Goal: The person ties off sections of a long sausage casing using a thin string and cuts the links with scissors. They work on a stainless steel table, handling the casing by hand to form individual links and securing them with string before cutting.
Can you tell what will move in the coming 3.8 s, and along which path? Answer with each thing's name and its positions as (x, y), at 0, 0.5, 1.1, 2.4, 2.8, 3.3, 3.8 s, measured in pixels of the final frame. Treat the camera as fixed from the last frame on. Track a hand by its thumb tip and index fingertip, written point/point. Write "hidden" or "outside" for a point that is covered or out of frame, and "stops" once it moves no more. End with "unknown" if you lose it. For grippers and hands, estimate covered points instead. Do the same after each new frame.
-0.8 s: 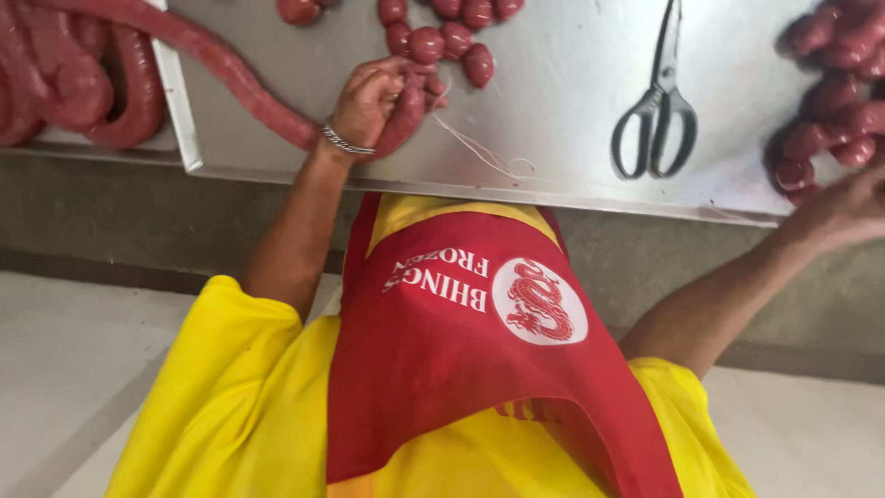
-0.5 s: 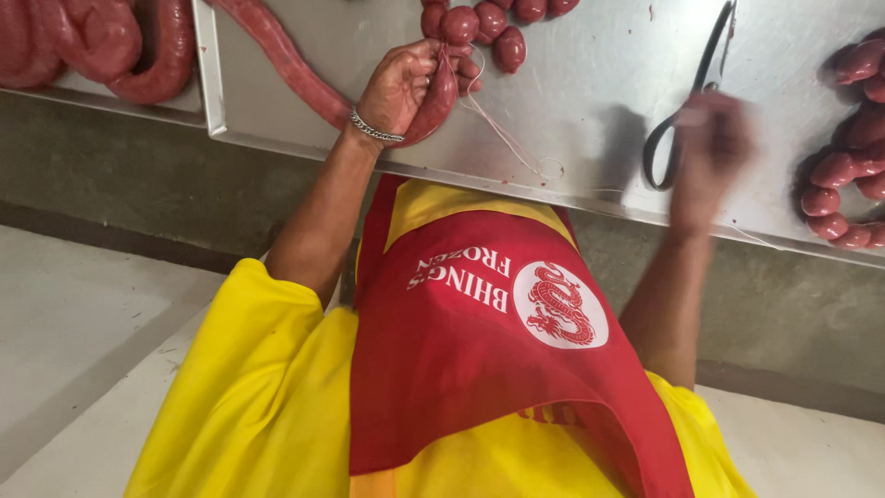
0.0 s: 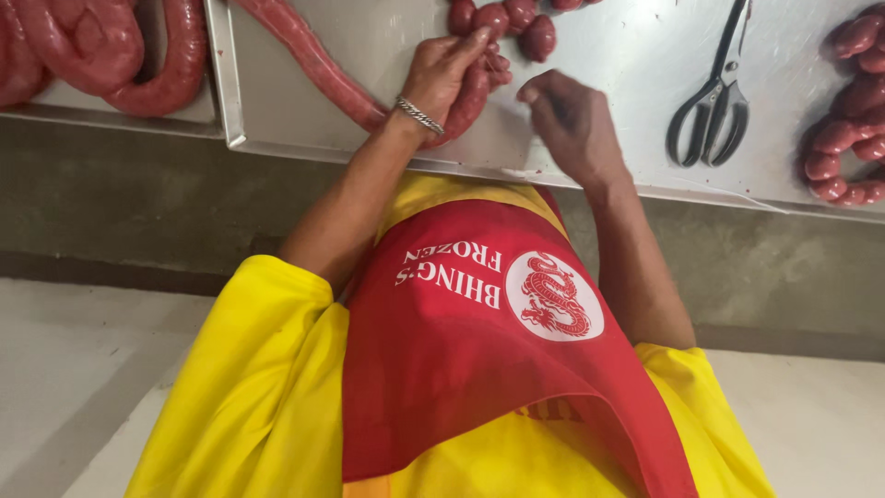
long red sausage, partly tied into links: (462, 111) (508, 124) (519, 130) (474, 144) (476, 147) (463, 150) (462, 153)
thin white string: (509, 111) (551, 198) (592, 231) (595, 150) (691, 211) (604, 234) (674, 222)
left hand: (480, 33)/(493, 53) (543, 49)/(566, 64) (535, 78)/(580, 56) (498, 85)/(501, 97) (512, 96)/(512, 115) (507, 94)/(504, 110) (495, 93)/(510, 111)
right hand: (526, 103)/(515, 99) (554, 207)/(553, 206) (596, 242)/(584, 249) (642, 165)/(632, 174) (775, 207)/(750, 212) (642, 277)/(640, 275) (715, 235)/(712, 246)

